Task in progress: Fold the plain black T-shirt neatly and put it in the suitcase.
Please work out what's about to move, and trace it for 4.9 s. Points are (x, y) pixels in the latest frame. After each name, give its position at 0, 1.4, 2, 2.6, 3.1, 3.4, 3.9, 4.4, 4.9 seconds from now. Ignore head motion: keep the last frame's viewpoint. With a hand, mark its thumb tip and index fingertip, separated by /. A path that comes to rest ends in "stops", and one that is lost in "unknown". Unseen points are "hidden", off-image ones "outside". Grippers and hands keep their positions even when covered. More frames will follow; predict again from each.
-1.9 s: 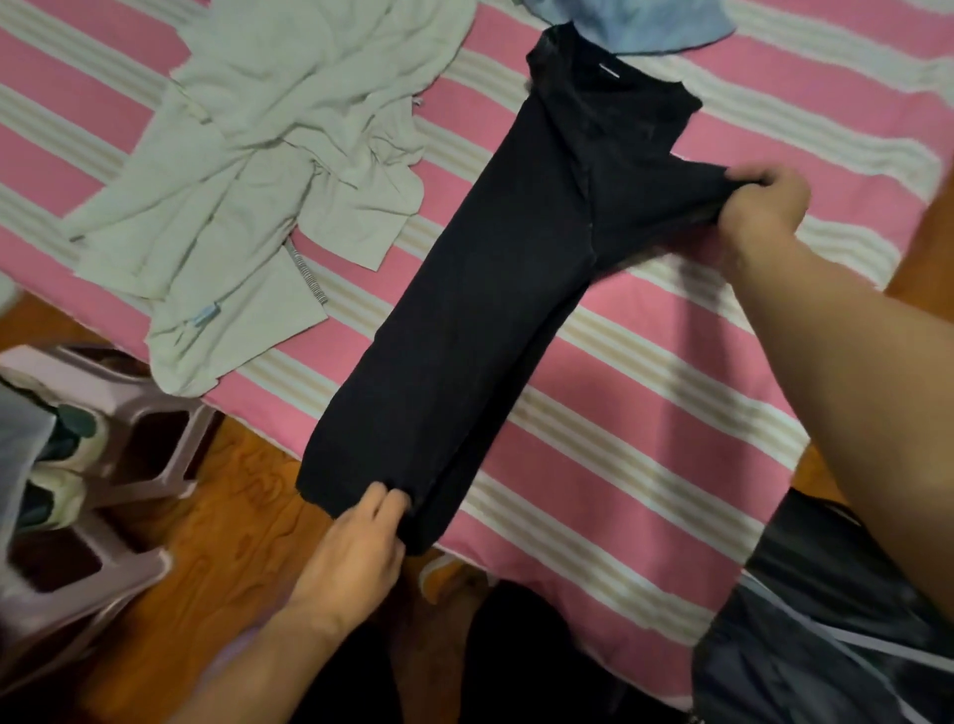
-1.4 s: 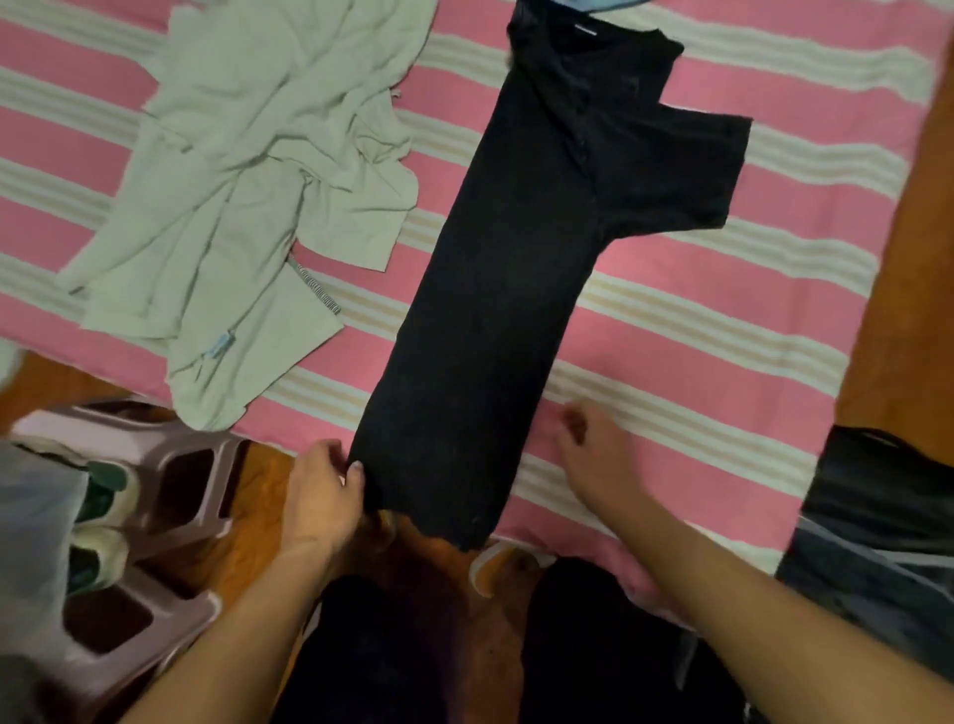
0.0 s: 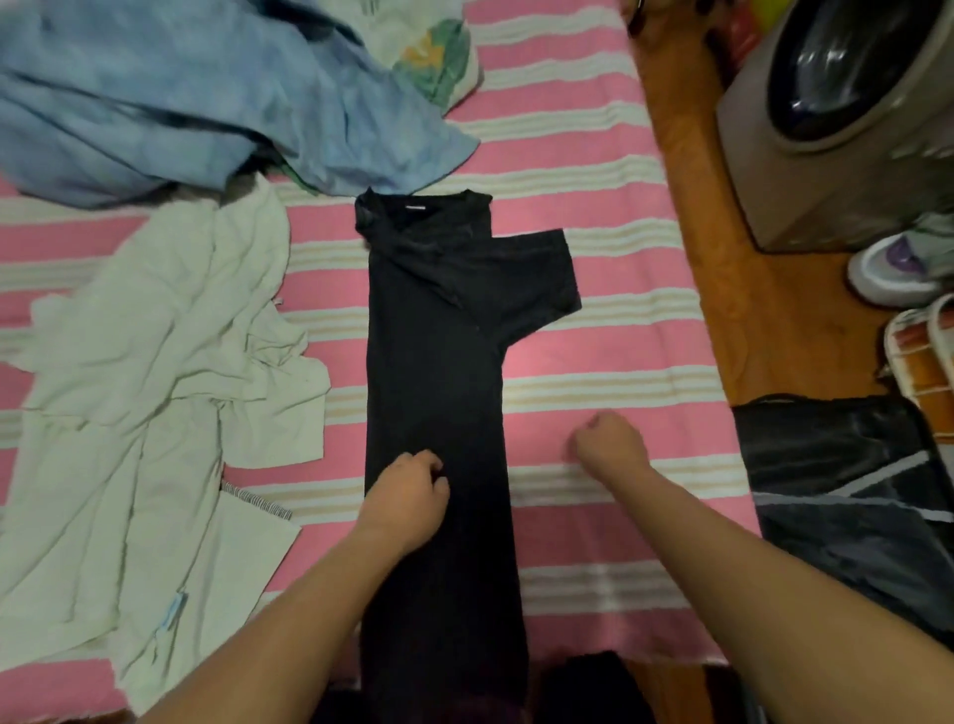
plain black T-shirt: (440, 411) (449, 328) (437, 346) (436, 338) (436, 349) (431, 370) (435, 393) (437, 440) (440, 465)
left hand: (440, 476)/(437, 468) (473, 263)/(473, 231) (394, 266)/(408, 259) (385, 257)/(372, 260) (388, 212)/(386, 211) (357, 318)/(367, 304) (407, 321)/(409, 295) (425, 400)/(415, 358) outside/(425, 643)
right hand: (585, 435)/(586, 445) (574, 296)/(574, 275) (490, 247)/(491, 221) (481, 237)/(491, 240) (469, 212)/(478, 200) (495, 328)/(492, 299) (485, 302)/(481, 281) (462, 384)/(473, 340) (492, 704)/(458, 627)

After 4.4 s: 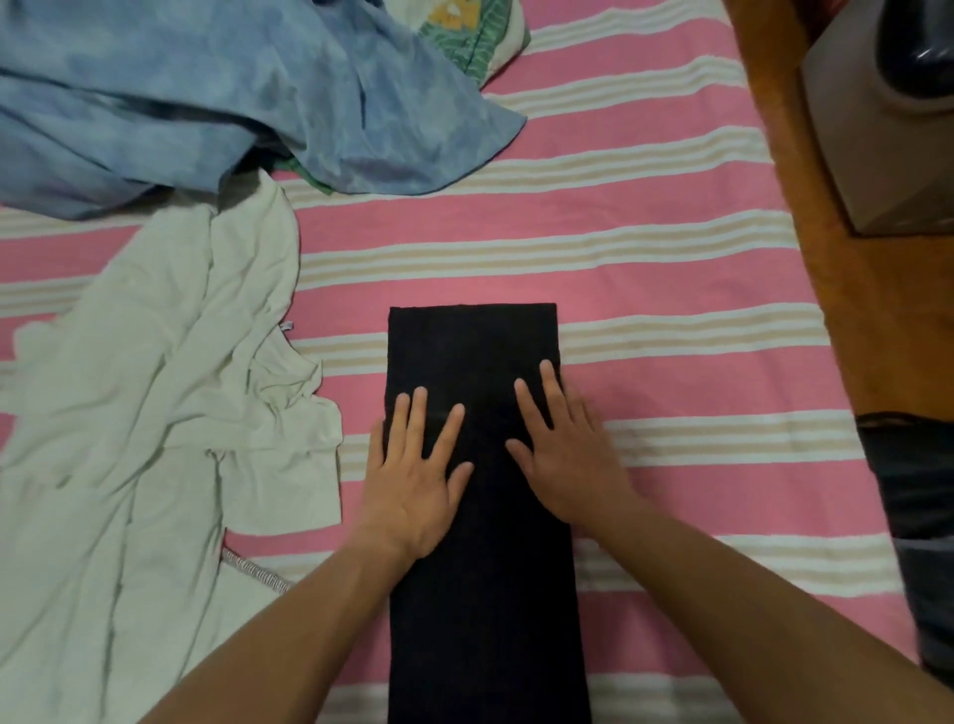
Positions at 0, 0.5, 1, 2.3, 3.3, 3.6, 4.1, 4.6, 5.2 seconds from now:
plain black T-shirt: (480, 508) (483, 540) (482, 558) (489, 611) (491, 697) (500, 625) (505, 593) (486, 590) (500, 664)
left hand: (465, 458)/(451, 402) outside outside (397, 609)/(387, 586) (390, 709)/(432, 706) (407, 561)/(407, 519) (517, 582)/(483, 512) (466, 614)/(426, 541) (413, 707)/(434, 612)
right hand: (510, 437)/(523, 377) outside outside (566, 581)/(582, 545) (576, 679)/(555, 667) (553, 501)/(557, 496) (501, 552)/(505, 490) (535, 563)/(565, 509) (564, 622)/(584, 557)

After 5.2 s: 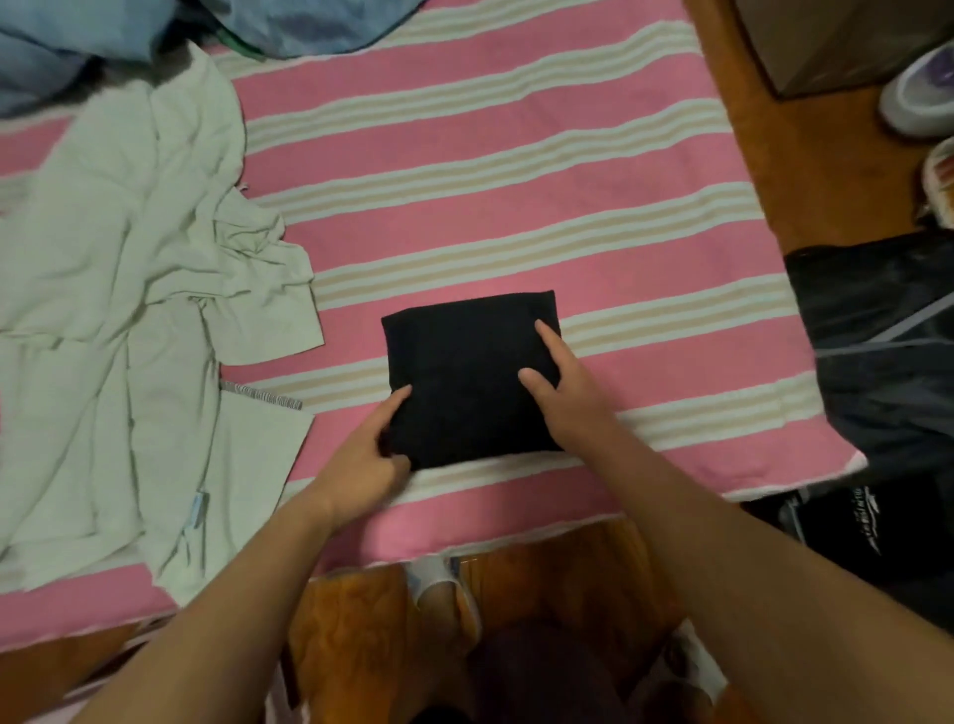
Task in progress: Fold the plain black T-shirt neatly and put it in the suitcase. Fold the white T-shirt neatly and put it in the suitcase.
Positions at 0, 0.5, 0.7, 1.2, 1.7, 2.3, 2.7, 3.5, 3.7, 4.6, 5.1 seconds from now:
plain black T-shirt: (471, 379) outside outside outside (923, 544) (953, 541) outside hidden hidden hidden hidden
white T-shirt with small black logo: (119, 299) (119, 299) (119, 299) (119, 299) (119, 299) (119, 299) (119, 299) (119, 299) (119, 299) (160, 72) (705, 112)
left hand: (409, 457)/(416, 386) (859, 643)/(861, 645) (890, 649)/(885, 646) (925, 506)/(948, 476) (923, 536)/(942, 513) (879, 542)/(892, 518) (896, 555)/(882, 533) outside outside unknown
right hand: (526, 371)/(538, 324) outside outside outside (921, 557)/outside (918, 549)/(946, 544) outside outside (35, 667)/(46, 649) unknown

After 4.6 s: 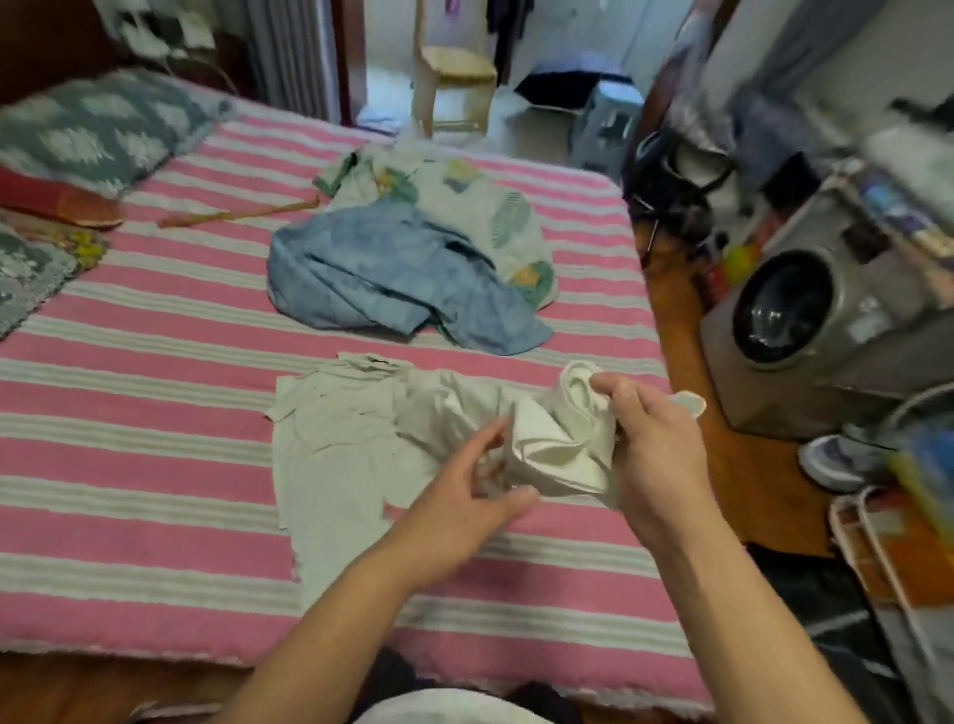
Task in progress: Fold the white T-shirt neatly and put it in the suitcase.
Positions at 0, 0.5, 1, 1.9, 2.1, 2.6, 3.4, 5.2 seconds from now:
white T-shirt with small black logo: (514, 433) (716, 505) (696, 175) (577, 507) (625, 515) (701, 580) (670, 604) (562, 542)
left hand: (542, 494)/(515, 424) (688, 330)/(716, 339) outside (396, 616)/(425, 606) (502, 536)/(516, 523) (709, 524)/(717, 530) (709, 522)/(731, 540) (348, 603)/(362, 577)
right hand: (611, 387)/(584, 386) (874, 429)/(846, 366) outside (771, 629)/(757, 615) (787, 533)/(784, 519) (739, 505)/(738, 499) (702, 546)/(686, 545) (757, 597)/(749, 573)

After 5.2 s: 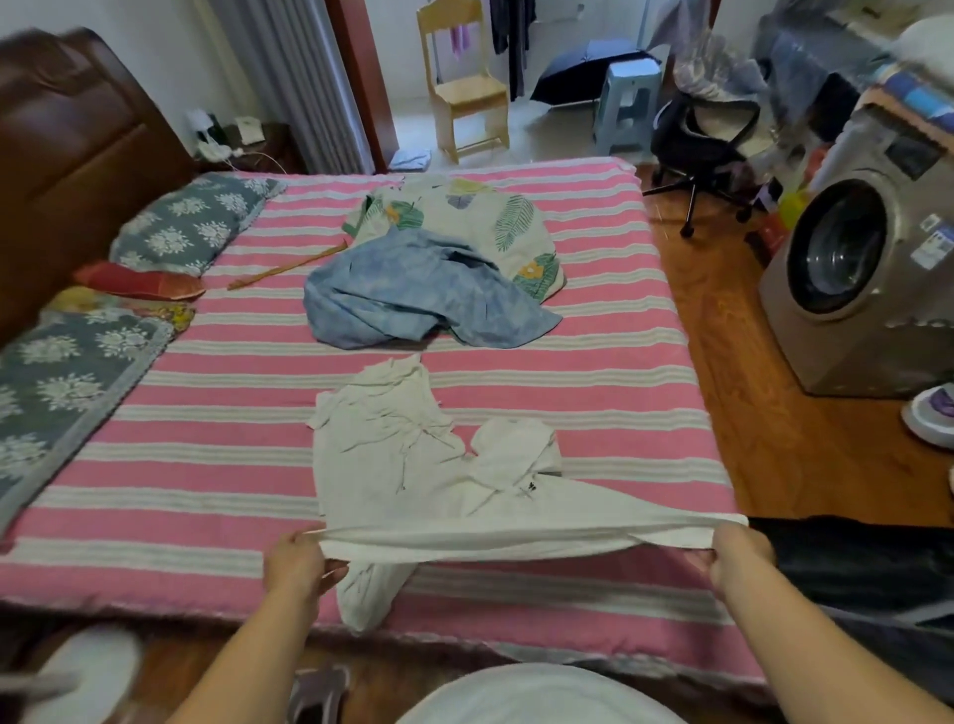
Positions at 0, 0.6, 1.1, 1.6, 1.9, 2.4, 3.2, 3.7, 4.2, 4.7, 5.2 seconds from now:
white T-shirt with small black logo: (514, 500) (523, 573) (533, 304) (533, 194) (547, 410) (544, 460) (532, 488) (547, 489) (552, 476) (559, 462) (567, 442)
left hand: (313, 550)/(326, 531) (343, 619)/(357, 625) (298, 157)/(304, 141) (239, 168)/(240, 148) (381, 498)/(395, 483) (400, 591)/(408, 573) (394, 630)/(399, 629) (519, 457)/(524, 456) (550, 465)/(547, 439) (555, 457)/(549, 451) (569, 361)/(558, 369)
right hand: (713, 541)/(714, 520) (732, 656)/(727, 647) (761, 180)/(755, 190) (880, 129)/(907, 97) (725, 477)/(735, 466) (683, 587)/(681, 592) (685, 659)/(693, 659) (678, 451)/(675, 456) (617, 404)/(629, 393) (693, 406)/(709, 412) (686, 379)/(695, 384)

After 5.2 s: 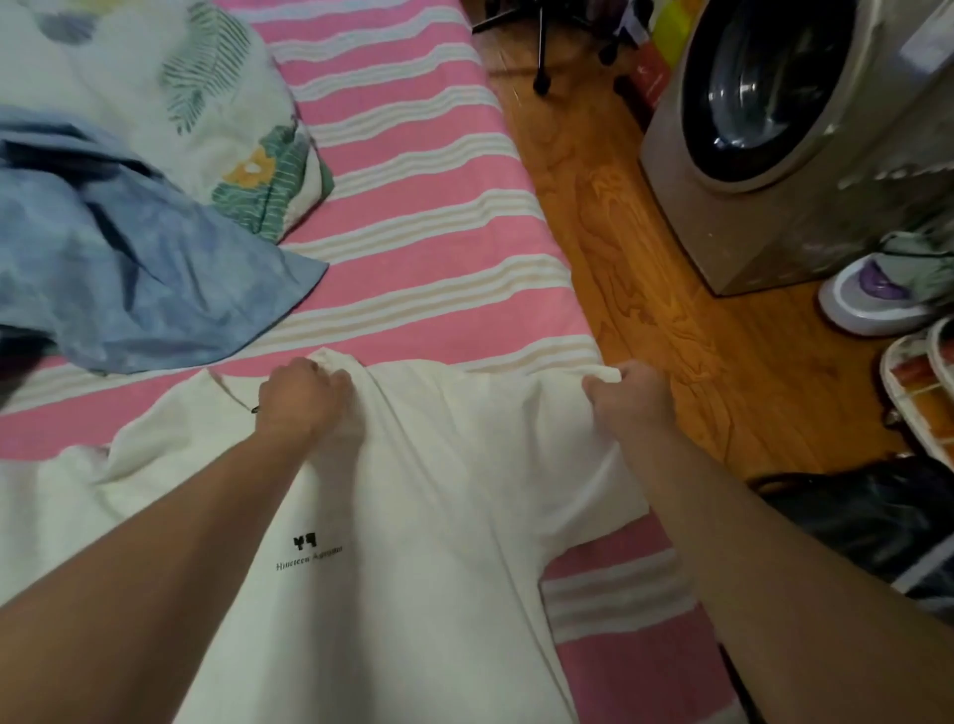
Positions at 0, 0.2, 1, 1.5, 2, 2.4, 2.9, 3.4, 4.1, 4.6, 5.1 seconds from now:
white T-shirt with small black logo: (350, 597) (359, 587) (365, 607) (325, 639) (311, 650) (341, 628) outside (312, 717) outside outside outside
left hand: (338, 373)/(323, 394) (348, 374)/(350, 391) (336, 473)/(312, 440) (229, 432)/(233, 415) (217, 407)/(216, 384) (423, 436)/(420, 402) (267, 572)/(289, 543) (345, 586)/(331, 554) (97, 577)/(131, 499) outside/(22, 470) outside
right hand: (585, 370)/(602, 372) (621, 357)/(623, 366) (624, 415)/(629, 405) (621, 411)/(634, 403) (641, 427)/(646, 432) (645, 418)/(637, 418) (416, 472)/(438, 436) outside outside outside outside

